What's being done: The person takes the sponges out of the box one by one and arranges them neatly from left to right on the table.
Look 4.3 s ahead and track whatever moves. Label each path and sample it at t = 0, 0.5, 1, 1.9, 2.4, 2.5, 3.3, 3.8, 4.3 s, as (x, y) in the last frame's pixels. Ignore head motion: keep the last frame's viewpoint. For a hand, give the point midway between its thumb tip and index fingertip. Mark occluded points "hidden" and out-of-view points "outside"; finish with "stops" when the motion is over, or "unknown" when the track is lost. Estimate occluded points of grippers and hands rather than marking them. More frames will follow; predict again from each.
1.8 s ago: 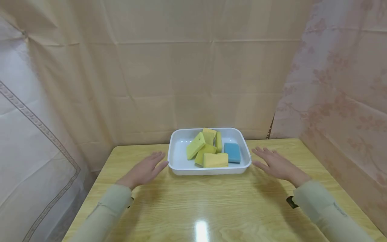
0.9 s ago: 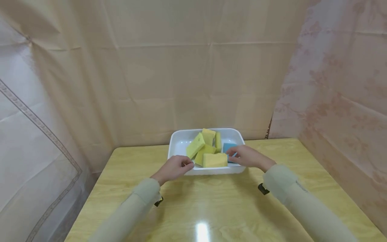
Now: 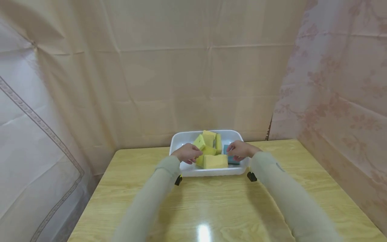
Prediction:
pale yellow wavy sponge: (216, 162) (216, 162) (216, 162) (216, 162) (216, 160) (216, 159) (208, 144) (204, 143) (199, 147)
left hand: (202, 154) (206, 153) (208, 157) (208, 157) (208, 157) (208, 156) (201, 151) (198, 148) (194, 147)
right hand: (228, 153) (231, 158) (228, 162) (227, 160) (226, 156) (226, 154) (218, 136) (210, 135) (204, 139)

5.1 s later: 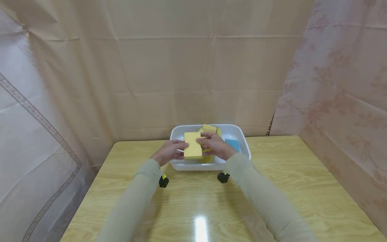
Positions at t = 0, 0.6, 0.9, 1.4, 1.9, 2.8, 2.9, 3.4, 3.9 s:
pale yellow wavy sponge: (193, 145) (175, 150) (161, 153) (151, 162) (145, 175) (143, 182) stops
left hand: (188, 145) (171, 150) (158, 152) (147, 162) (143, 173) (141, 182) stops
right hand: (198, 137) (181, 142) (169, 145) (158, 156) (152, 168) (151, 177) (151, 176) (152, 175) (152, 179)

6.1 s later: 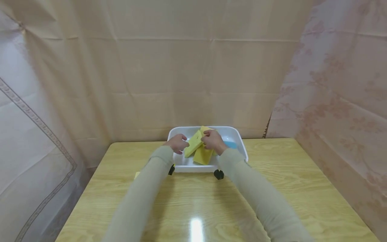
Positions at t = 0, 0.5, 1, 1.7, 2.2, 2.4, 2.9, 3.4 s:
yellow-green sponge with a hole: (193, 143) (195, 143) (196, 143) (193, 145) (193, 147) (193, 145) (190, 143) (179, 150)
left hand: (188, 143) (195, 144) (195, 145) (190, 138) (191, 141) (190, 139) (186, 137) (173, 144)
right hand: (203, 136) (203, 139) (201, 142) (200, 143) (203, 140) (203, 138) (197, 134) (186, 140)

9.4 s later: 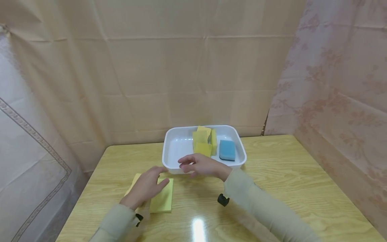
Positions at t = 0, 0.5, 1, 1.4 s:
left hand: (169, 175) (178, 166) (185, 153) (190, 152)
right hand: (180, 166) (196, 152) (207, 144) (211, 143)

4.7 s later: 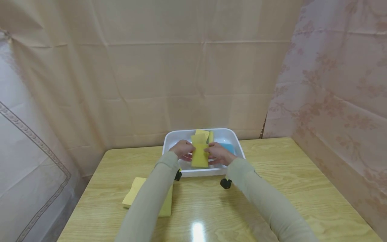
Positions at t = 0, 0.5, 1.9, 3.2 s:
dark yellow rectangular sponge: (200, 155) (199, 154) (194, 150) (193, 165)
left hand: (195, 149) (194, 147) (188, 143) (186, 158)
right hand: (207, 148) (207, 147) (201, 144) (201, 158)

